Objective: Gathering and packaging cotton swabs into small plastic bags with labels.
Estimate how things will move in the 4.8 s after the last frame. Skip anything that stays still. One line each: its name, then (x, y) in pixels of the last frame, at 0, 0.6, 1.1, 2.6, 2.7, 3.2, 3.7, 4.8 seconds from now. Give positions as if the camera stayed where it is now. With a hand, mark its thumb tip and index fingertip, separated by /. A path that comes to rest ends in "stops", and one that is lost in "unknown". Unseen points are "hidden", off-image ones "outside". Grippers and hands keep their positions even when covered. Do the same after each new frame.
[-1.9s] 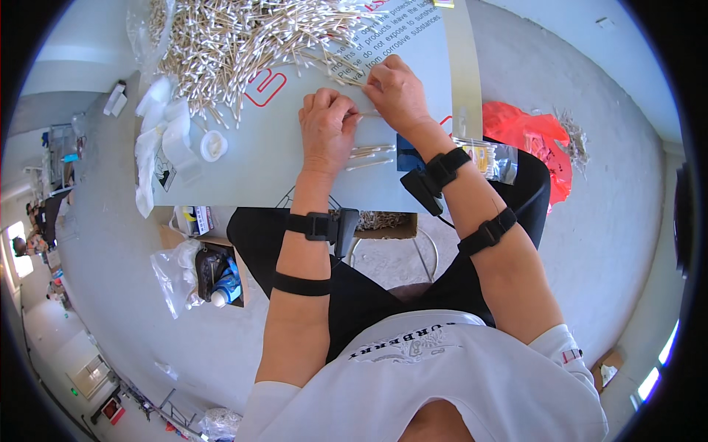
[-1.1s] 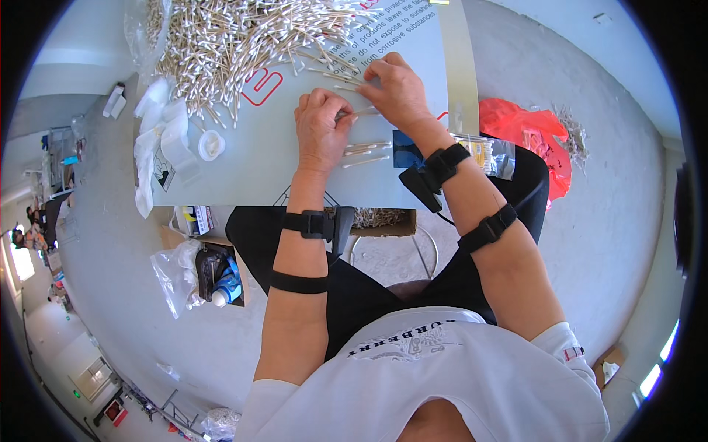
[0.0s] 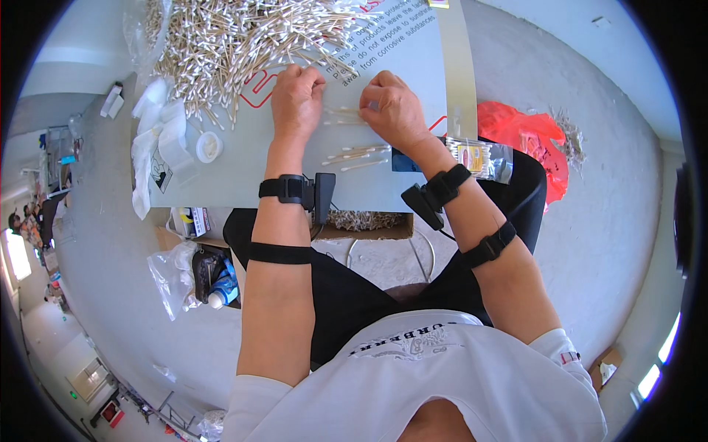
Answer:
bunch of cotton swabs: (361, 155) (361, 155) (361, 155) (382, 139) (382, 139) (384, 146) (402, 147) (408, 146)
left hand: (319, 87)/(320, 83) (325, 93)/(328, 85) (318, 76)/(331, 55) (388, 154)/(367, 111) (389, 154)/(367, 111) (375, 130)/(347, 98) (401, 157)/(388, 107) (394, 128)/(374, 96)
right hand: (365, 106)/(365, 106) (352, 72)/(355, 69) (372, 92)/(372, 93) (399, 129)/(403, 127) (399, 125)/(401, 124) (418, 121)/(415, 102) (438, 117)/(428, 98) (435, 122)/(429, 103)

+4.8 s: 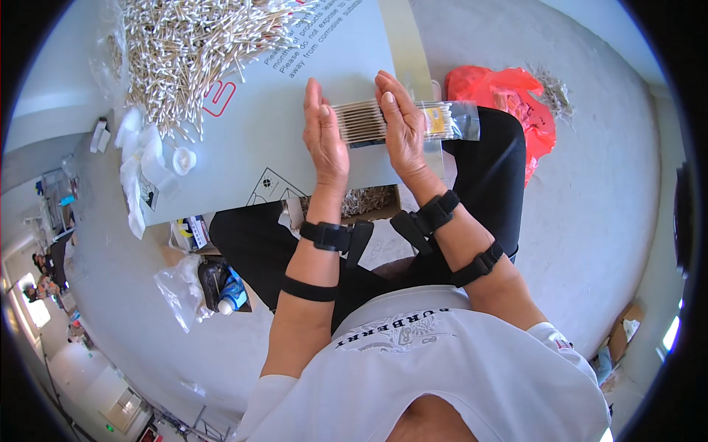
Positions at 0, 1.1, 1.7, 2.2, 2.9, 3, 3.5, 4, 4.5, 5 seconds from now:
clear plastic bag with yellow label: (446, 120) (427, 119) (438, 120) (437, 117) (426, 110) stops
bunch of cotton swabs: (360, 122) hidden (405, 123) hidden hidden hidden hidden hidden hidden hidden
bunch of cotton swabs: hidden hidden hidden hidden hidden hidden hidden (267, 95) (267, 95) (288, 103)
right hand: (384, 92)/(377, 76) (422, 114)/(430, 83) (442, 95)/(436, 111) (446, 93)/(438, 110) (286, 61)/(283, 46) (273, 50)/(272, 35) (295, 60)/(297, 55) (322, 84)/(309, 61) (340, 85)/(330, 74) (334, 90)/(329, 87)

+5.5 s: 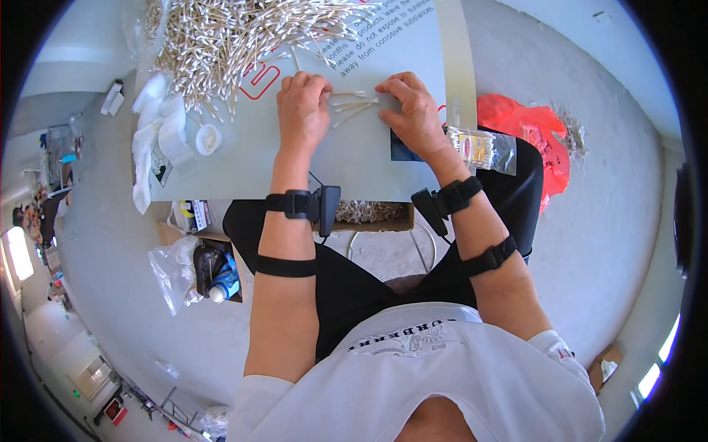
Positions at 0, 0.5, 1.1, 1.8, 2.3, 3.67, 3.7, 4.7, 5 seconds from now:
left hand: (322, 95)/(328, 90) (328, 102)/(331, 99) (302, 81)/(294, 77) (320, 100)/(317, 96) (329, 99)/(326, 97) (341, 95)/(330, 79) (341, 93)/(328, 75) (332, 121)/(335, 107) (326, 109)/(328, 103)
right hand: (388, 111)/(381, 93) (375, 110)/(373, 100) (360, 91)/(371, 81) (352, 81)/(356, 77) (336, 38)/(334, 36) (357, 62)/(360, 59) (358, 64)/(360, 61) (394, 108)/(391, 104) (392, 88)/(391, 86)

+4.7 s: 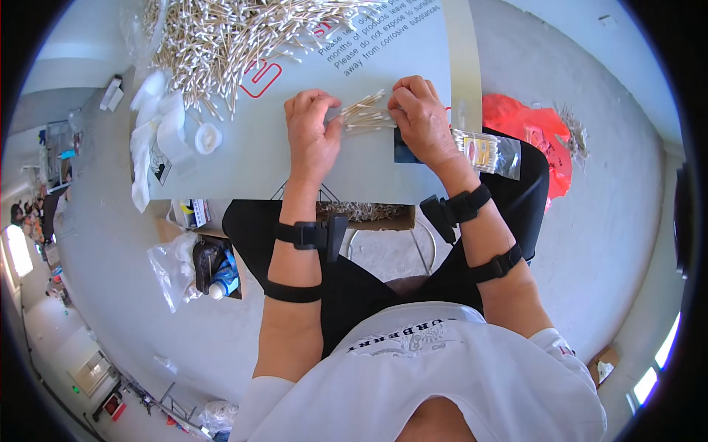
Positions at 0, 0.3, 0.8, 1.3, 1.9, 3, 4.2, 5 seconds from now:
bunch of cotton swabs: (366, 114) (361, 115) (360, 115) (375, 124) (371, 128) (377, 130) (378, 135) (382, 134)
left hand: (334, 120)/(338, 106) (328, 108)/(331, 102) (311, 110)/(294, 89) (347, 117)/(322, 83) (386, 144)/(355, 88) (346, 128)/(354, 114) (349, 126)/(354, 114) (361, 129)/(362, 125)
right hand: (398, 108)/(395, 104) (397, 88)/(396, 85) (373, 91)/(358, 78) (392, 108)/(388, 96) (383, 113)/(386, 113) (393, 121)/(396, 117) (398, 109)/(399, 107) (400, 120)/(401, 119)

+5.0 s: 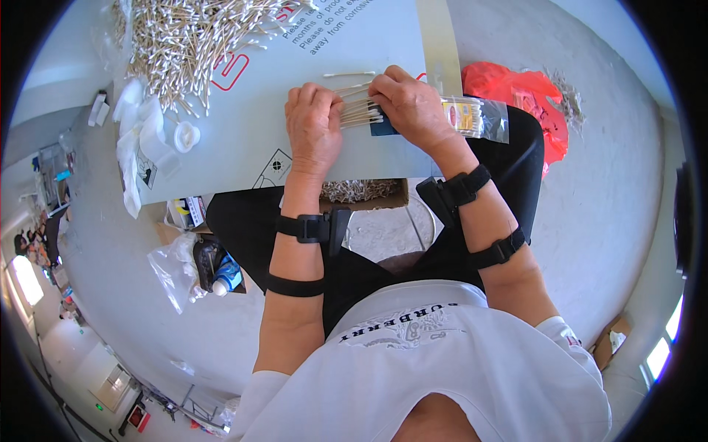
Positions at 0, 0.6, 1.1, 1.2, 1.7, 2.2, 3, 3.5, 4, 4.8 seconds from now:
bunch of cotton swabs: (357, 108) (362, 109) (356, 107) (356, 107) (363, 107) (371, 101) (365, 102) (366, 96) (366, 98) (371, 103)
left hand: (337, 107)/(337, 103) (373, 135)/(350, 92) (332, 88)/(305, 57) (318, 69)/(300, 46) (329, 83)/(323, 57) (383, 128)/(360, 79) (326, 81)/(313, 59) (353, 116)/(356, 109) (354, 126)/(354, 122) (338, 76)/(330, 54)
right hand: (375, 93)/(377, 92) (390, 100)/(391, 93) (394, 67)/(389, 54) (391, 47)/(380, 34) (407, 68)/(389, 54) (412, 79)/(401, 64) (394, 65)/(387, 50) (414, 75)/(403, 61) unknown

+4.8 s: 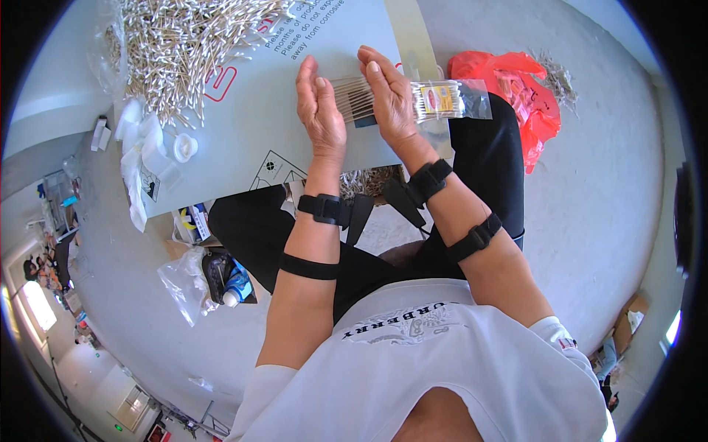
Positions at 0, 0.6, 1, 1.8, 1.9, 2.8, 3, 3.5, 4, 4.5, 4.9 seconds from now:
clear plastic bag with yellow label: (451, 99) (451, 99) (451, 99) (451, 99) (451, 99) (451, 99) (451, 99) (433, 98) (438, 98) stops
bunch of cotton swabs: (353, 98) (360, 104) (362, 104) (365, 105) (363, 104) (372, 103) (370, 103) (402, 102) (403, 100) hidden hidden
left hand: (318, 76)/(310, 57) (364, 125)/(342, 84) (367, 130)/(345, 86) (335, 88)/(319, 65) (323, 91)/(308, 69) (385, 134)/(360, 86) (379, 135)/(356, 90) (410, 135)/(392, 87) (387, 82)/(366, 58) (392, 71)/(390, 54) (404, 89)/(384, 64)
right hand: (370, 63)/(361, 51) (378, 102)/(371, 80) (375, 89)/(381, 82) (393, 71)/(382, 58) (405, 67)/(392, 53) (387, 116)/(377, 93) (413, 86)/(411, 59) (432, 89)/(435, 62) (447, 72)/(435, 84) (446, 73)/(433, 80) (442, 116)/(438, 80)

